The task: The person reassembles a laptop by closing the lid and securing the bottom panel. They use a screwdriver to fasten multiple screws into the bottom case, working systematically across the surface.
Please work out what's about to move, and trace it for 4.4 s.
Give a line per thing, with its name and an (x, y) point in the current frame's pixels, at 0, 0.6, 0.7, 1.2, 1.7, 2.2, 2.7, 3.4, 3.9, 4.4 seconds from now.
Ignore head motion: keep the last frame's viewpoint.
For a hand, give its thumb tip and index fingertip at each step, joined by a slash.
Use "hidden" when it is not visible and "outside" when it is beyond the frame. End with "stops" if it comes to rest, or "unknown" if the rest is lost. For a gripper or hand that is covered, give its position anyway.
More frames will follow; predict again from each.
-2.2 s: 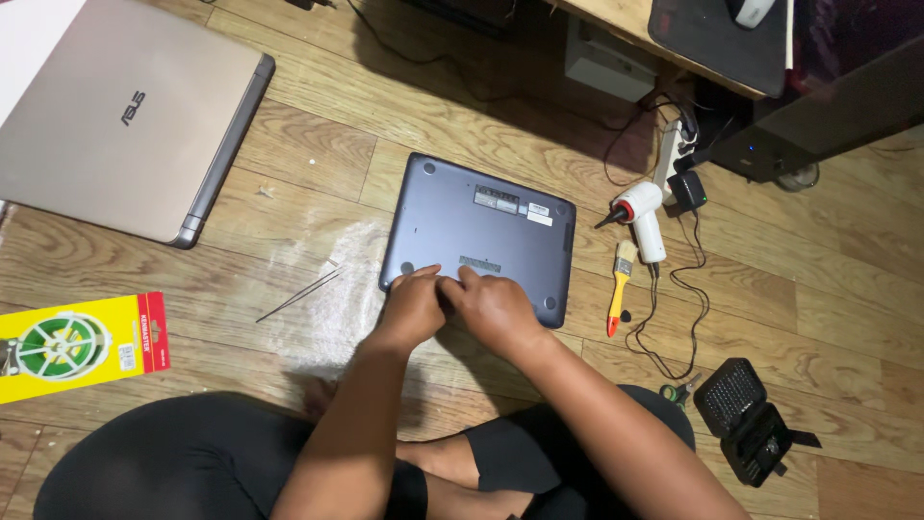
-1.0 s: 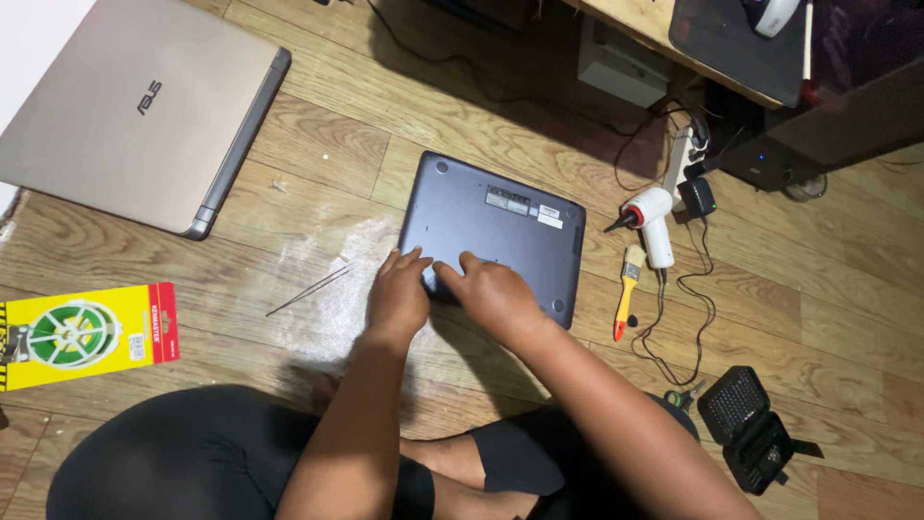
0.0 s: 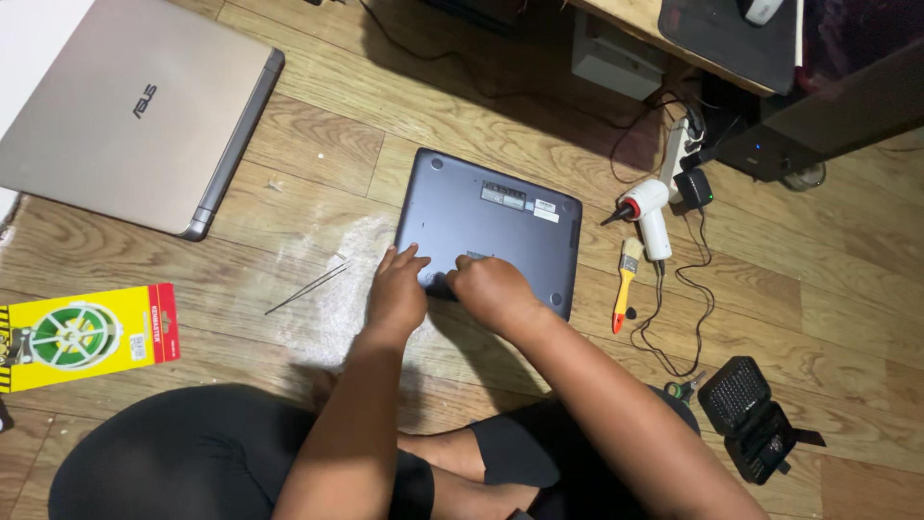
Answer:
grey precision screwdriver: hidden hidden hidden (532, 289) (584, 172) (660, 47) (604, 124) (501, 293) (506, 296) (531, 303)
tiny black screw: hidden hidden hidden hidden hidden outside (589, 57) (471, 241) (463, 246) (478, 267)
left hand: (410, 279)/(428, 259) (413, 279)/(431, 259) (415, 282)/(431, 259) (442, 286)/(432, 255) (460, 257)/(439, 232) (464, 247)/(432, 221) (449, 241)/(433, 228) (457, 237)/(468, 235) (455, 246)/(464, 248) (468, 264)/(475, 269)
right hand: (462, 285)/(461, 283) (464, 286)/(458, 281) (466, 283)/(461, 278) (552, 286)/(547, 296) (608, 196)/(597, 178) (668, 72)/(676, 50) (615, 166)/(612, 142) (516, 323)/(512, 300) (526, 324)/(519, 303) (556, 333)/(553, 308)

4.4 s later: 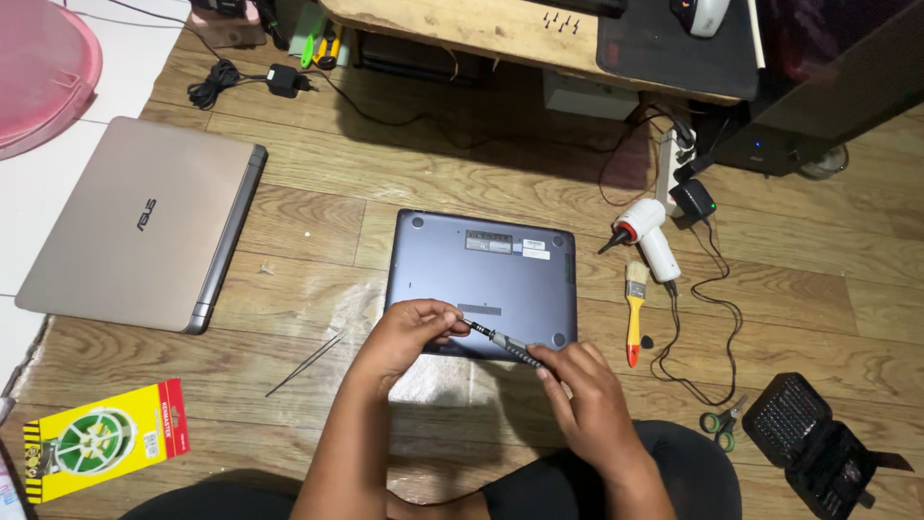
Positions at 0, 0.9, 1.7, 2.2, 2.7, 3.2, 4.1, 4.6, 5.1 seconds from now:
grey precision screwdriver: (511, 347) (516, 344) (390, 316) hidden hidden hidden (367, 322) stops
left hand: (453, 314)/(462, 318) (456, 326)/(461, 329) (371, 341)/(400, 312) (376, 347)/(394, 321) (391, 328)/(393, 314) (399, 320)/(399, 298) (369, 345)/(383, 326) stops
right hand: (541, 373)/(534, 349) (536, 365)/(534, 340) (409, 320)/(402, 315) (402, 320)/(402, 316) (396, 319)/(378, 301) (385, 321)/(355, 304) (387, 320)/(373, 314) stops

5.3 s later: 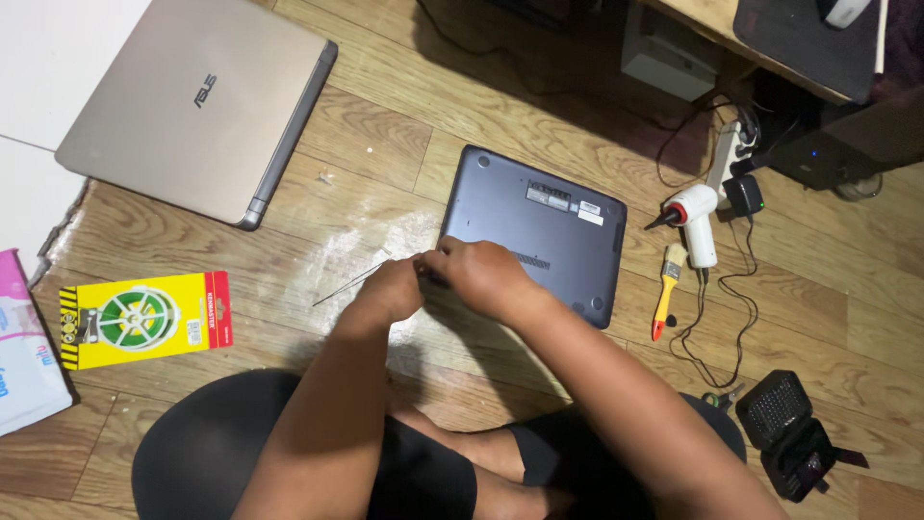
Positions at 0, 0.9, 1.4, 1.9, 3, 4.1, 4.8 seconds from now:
grey precision screwdriver: (423, 263) hidden hidden hidden (769, 41) (611, 299) (646, 306)
tiny black screw: hidden hidden hidden hidden outside (615, 243) (635, 255)
left hand: (411, 289)/(426, 267) (410, 287)/(430, 267) (415, 284)/(430, 269) (425, 280)/(437, 258) (520, 282)/(519, 224) (589, 247)/(595, 245) (588, 263)/(591, 265)
right hand: (446, 268)/(434, 260) (441, 274)/(437, 272) (438, 272)/(439, 272) (446, 286)/(448, 283) (781, 69)/(786, 56) (640, 326)/(625, 303) (669, 334)/(670, 309)

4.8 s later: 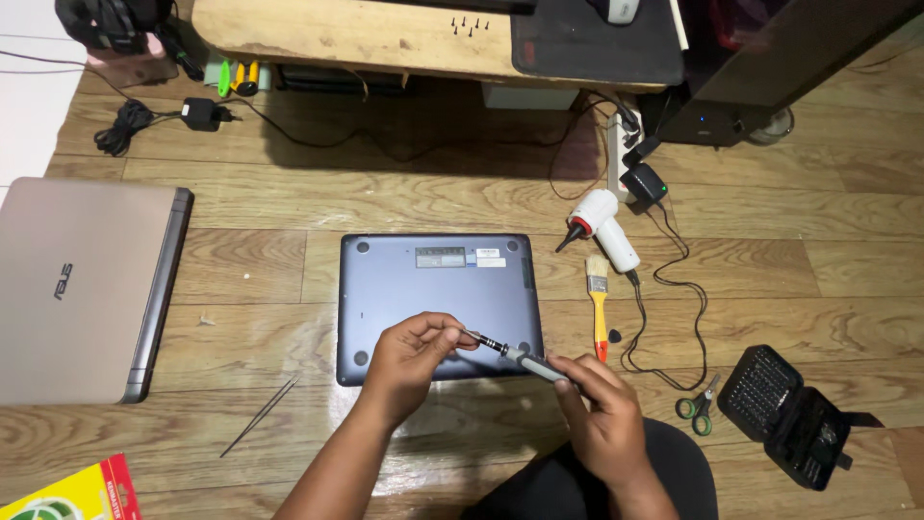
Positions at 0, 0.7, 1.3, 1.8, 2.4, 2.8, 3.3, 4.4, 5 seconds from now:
grey precision screwdriver: (525, 360) (518, 360) (519, 358) (521, 362) (529, 371) (587, 317) (545, 277) (538, 278) (534, 274)
tiny black screw: (462, 329) (466, 339) (466, 334) (469, 338) (471, 348) (541, 303) hidden hidden hidden
left hand: (454, 332)/(464, 331) (458, 338)/(466, 340) (456, 332)/(465, 338) (458, 337)/(468, 341) (461, 347)/(471, 356) (491, 353)/(482, 313) (545, 345)/(542, 291) (551, 340)/(540, 298) (549, 343)/(537, 306)
right hand: (556, 382)/(549, 356) (560, 392)/(548, 369) (560, 389)/(550, 365) (559, 393)/(551, 373) (558, 401)/(555, 372) (601, 335)/(606, 320) (559, 296)/(557, 277) (552, 289)/(547, 272) (546, 278)/(533, 260)

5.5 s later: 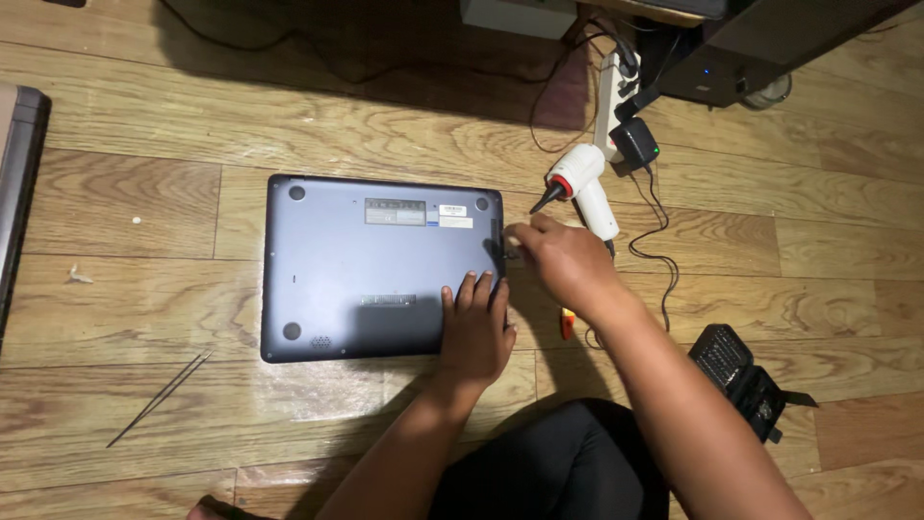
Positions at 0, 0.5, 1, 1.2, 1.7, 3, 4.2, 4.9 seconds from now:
grey precision screwdriver: (515, 251) (515, 247) (517, 254) (516, 253) (514, 255) (513, 255) outside outside
left hand: (513, 329)/(502, 281) (485, 336)/(484, 294) (486, 334)/(482, 296) (487, 333)/(480, 296) (484, 334)/(479, 297) (486, 333)/(481, 298) (401, 257)/(391, 223) (398, 255)/(394, 225)
right hand: (522, 252)/(510, 227) (526, 248)/(515, 228) (532, 249)/(510, 227) (531, 251)/(514, 231) (526, 258)/(516, 236) (521, 254)/(520, 251) outside outside

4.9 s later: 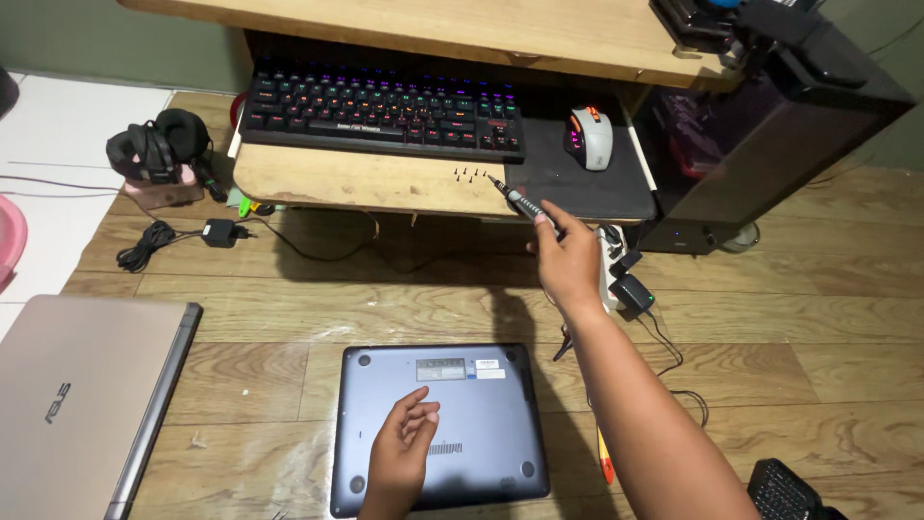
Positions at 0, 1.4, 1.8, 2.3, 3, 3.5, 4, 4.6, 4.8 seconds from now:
grey precision screwdriver: (527, 207) (518, 460) (527, 470) (531, 473) (522, 483) (572, 423) (527, 344) stops
tiny black screw: (485, 173) (448, 441) (451, 450) (449, 450) (451, 466) hidden hidden hidden hidden
left hand: (433, 419)/(429, 392) (441, 442)/(456, 438) (445, 449)/(458, 446) (444, 448)/(455, 445) (452, 464)/(458, 463) (458, 462)/(453, 417) (443, 503)/(436, 440) stops
right hand: (538, 217)/(542, 203) (558, 467)/(540, 457) (561, 480)/(547, 465) (566, 483)/(550, 468) (563, 505)/(557, 488) (582, 438)/(589, 418) (533, 352)/(534, 336) stops

